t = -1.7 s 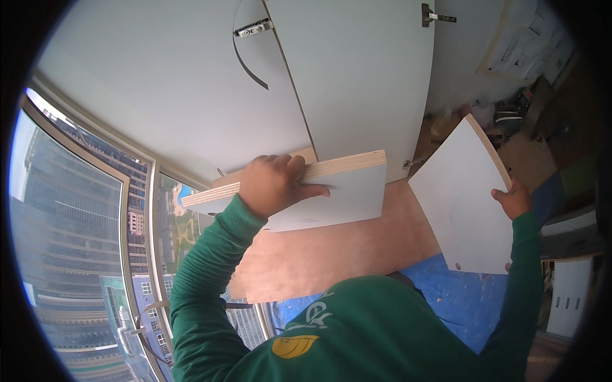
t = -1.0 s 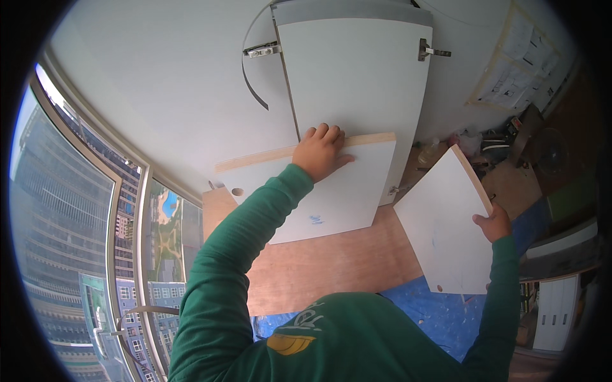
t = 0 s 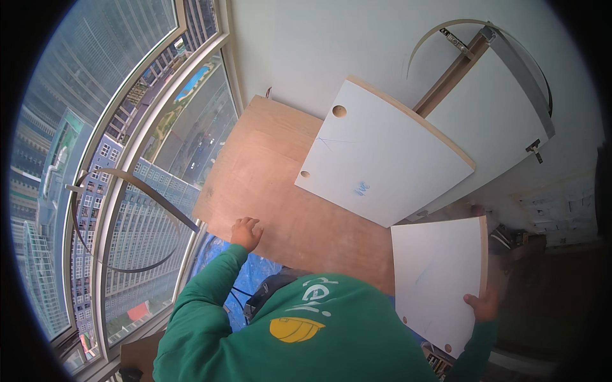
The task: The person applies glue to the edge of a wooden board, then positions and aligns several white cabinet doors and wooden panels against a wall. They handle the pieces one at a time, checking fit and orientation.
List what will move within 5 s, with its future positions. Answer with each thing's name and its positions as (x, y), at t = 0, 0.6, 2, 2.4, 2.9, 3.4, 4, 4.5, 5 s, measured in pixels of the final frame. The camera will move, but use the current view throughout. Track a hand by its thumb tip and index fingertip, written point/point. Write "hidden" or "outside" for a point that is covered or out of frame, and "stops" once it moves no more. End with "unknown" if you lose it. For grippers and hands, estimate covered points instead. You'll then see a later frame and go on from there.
white plywood cabinet door with faint blue smudge: (440, 277) (422, 262) (301, 102) (392, 186) (405, 263) (401, 302) (404, 269) (408, 252) (411, 244)
left hand: (262, 230)/(259, 221) (262, 208)/(251, 195) (266, 202)/(256, 193) (255, 187)/(257, 177) (300, 231)/(300, 225) (302, 269)/(305, 262) (317, 260)/(319, 254) (320, 254)/(324, 249) (326, 254)/(325, 251)
right hand: (467, 297)/(473, 284) (486, 305)/(492, 280) (469, 29)/outside (503, 223)/(511, 179) (467, 295)/(474, 274) (434, 325)/(444, 311) (451, 285)/(454, 271) (458, 250)/(459, 230) (460, 230)/(461, 213)

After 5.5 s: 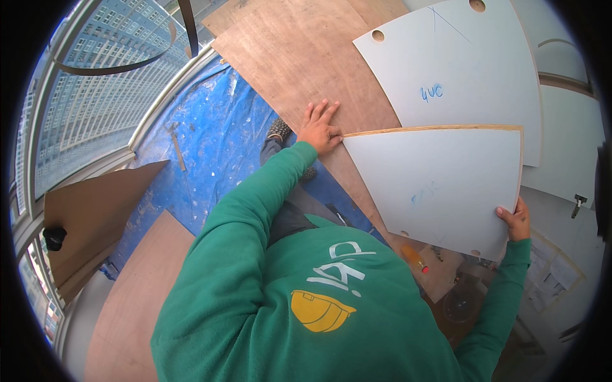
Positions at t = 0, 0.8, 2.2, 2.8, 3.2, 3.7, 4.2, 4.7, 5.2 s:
white plywood cabinet door with faint blue smudge: (442, 186) (445, 190) (450, 276) (467, 277) (465, 272) (465, 269) (435, 271) (419, 263) (439, 268)
left hand: (340, 140)/(339, 137) (321, 141)/(322, 135) (521, 338)/(515, 332) (500, 261)/(499, 238) (494, 261)/(494, 237) (492, 258)/(494, 236) (430, 275)/(462, 259) (424, 268)/(449, 262) (437, 266)/(462, 258)
right hand: (498, 208)/(502, 192) (491, 219)/(497, 199) (453, 256)/(471, 250) (434, 334)/(435, 314) (364, 254)/(356, 251) (326, 247)/(320, 252) (332, 233)/(325, 235) (317, 230)/(308, 234) (322, 230)/(314, 235)

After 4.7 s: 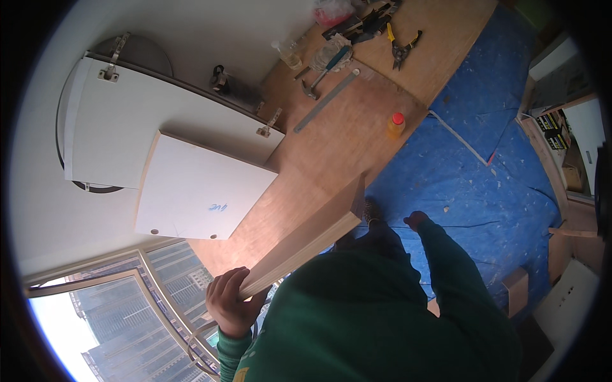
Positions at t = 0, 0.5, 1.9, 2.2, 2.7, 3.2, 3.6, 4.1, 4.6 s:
white plywood cabinet door with faint blue smudge: (301, 244) (274, 253) (252, 267) (252, 266) (251, 264) (250, 264) (250, 264) (251, 253) (249, 251)
left hand: (263, 287)/(246, 273) (262, 269)/(238, 260) (272, 267)/(245, 257) (271, 265)/(244, 255) (270, 265)/(245, 256) (271, 264)/(241, 253) (271, 264)/(241, 253) (272, 241)/(244, 235) (279, 237)/(247, 226)
right hand: (401, 219)/(409, 223) (405, 210)/(415, 213) (411, 187)/(418, 189) (412, 188)/(418, 189) (411, 189)/(416, 190) (410, 191)/(415, 190) (410, 192)/(415, 190) (411, 184)/(420, 186) (414, 177)/(424, 177)

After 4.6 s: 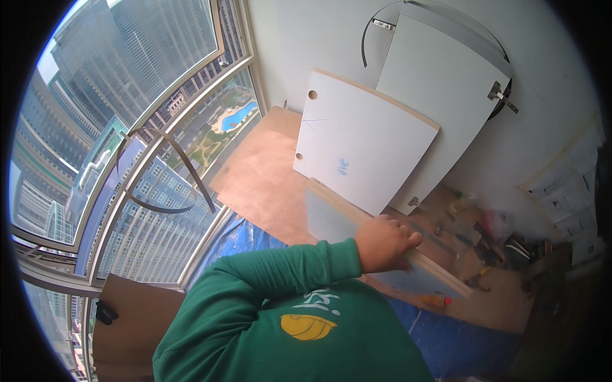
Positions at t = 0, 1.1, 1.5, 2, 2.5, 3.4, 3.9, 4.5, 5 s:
white plywood cabinet door with faint blue smudge: (373, 241) (372, 245) (371, 246) (382, 247) (382, 247) (369, 236) (249, 113) (222, 62) (253, 54)
left hand: (404, 269)/(407, 243) (404, 272)/(404, 249) (404, 273)/(404, 250) (403, 272)/(402, 249) (403, 273)/(403, 250) (361, 235)/(339, 211) (220, 110)/(189, 105) (221, 44)/(204, 44) (269, 33)/(253, 30)
right hand: (381, 320)/(380, 327) (378, 322)/(379, 327) (378, 324)/(380, 327) (379, 322)/(377, 326) (379, 321)/(379, 326) (369, 326)/(370, 332) (365, 316)/(365, 316) (346, 299)/(343, 306) (339, 308)/(339, 318)

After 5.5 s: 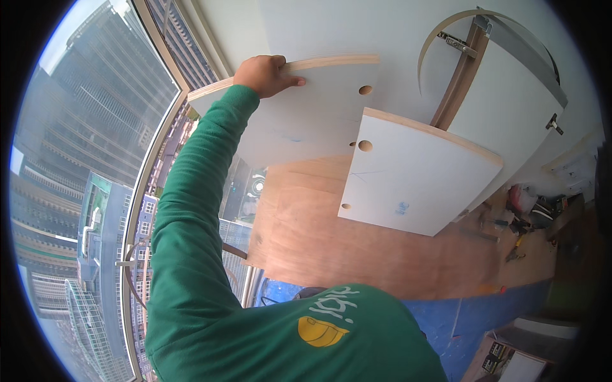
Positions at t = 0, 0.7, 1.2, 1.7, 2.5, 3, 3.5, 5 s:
white plywood cabinet door with bold blue writing: (416, 174) (416, 174) (416, 174) (416, 174) (416, 174) (417, 176) (426, 197) (464, 266)
white plywood cabinet door with faint blue smudge: (292, 115) (306, 121) (312, 118) (313, 113) (301, 107) stops
left hand: (304, 83)/(279, 70) (321, 98)/(301, 86) (327, 87)/(310, 73) (324, 82)/(318, 58) (384, 96)/(375, 95) (432, 149)/(414, 125) (427, 185)/(415, 162) (430, 255)/(398, 238)
right hand: (404, 330)/(405, 336) (403, 334)/(403, 341) (408, 329)/(405, 336) (402, 329)/(401, 334) (394, 325)/(393, 331) (388, 338)/(387, 344) (410, 329)/(409, 335) (524, 267)/(522, 255)

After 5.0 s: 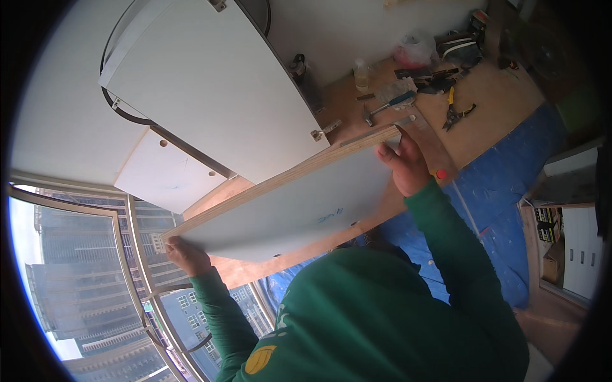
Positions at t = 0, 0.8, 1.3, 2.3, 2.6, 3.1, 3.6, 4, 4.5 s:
white plywood cabinet door with bold blue writing: (292, 202) (314, 205) (322, 206) (322, 213) (322, 210) (325, 211) (327, 214) (330, 219) (331, 222)
left hand: (165, 241)/(177, 233) (196, 237)/(205, 223) (255, 192)/(240, 181) (282, 200)/(265, 191) (281, 198)/(266, 188) (282, 201)/(267, 190) (286, 206)/(271, 197) (286, 209)/(272, 200) (286, 214)/(273, 206)
right hand: (377, 145)/(373, 130) (403, 177)/(393, 143) (403, 178)/(397, 147) (407, 191)/(397, 164) (402, 188)/(398, 157) (410, 189)/(399, 167) (411, 189)/(401, 171) (404, 188)/(403, 173) (408, 189)/(403, 178)

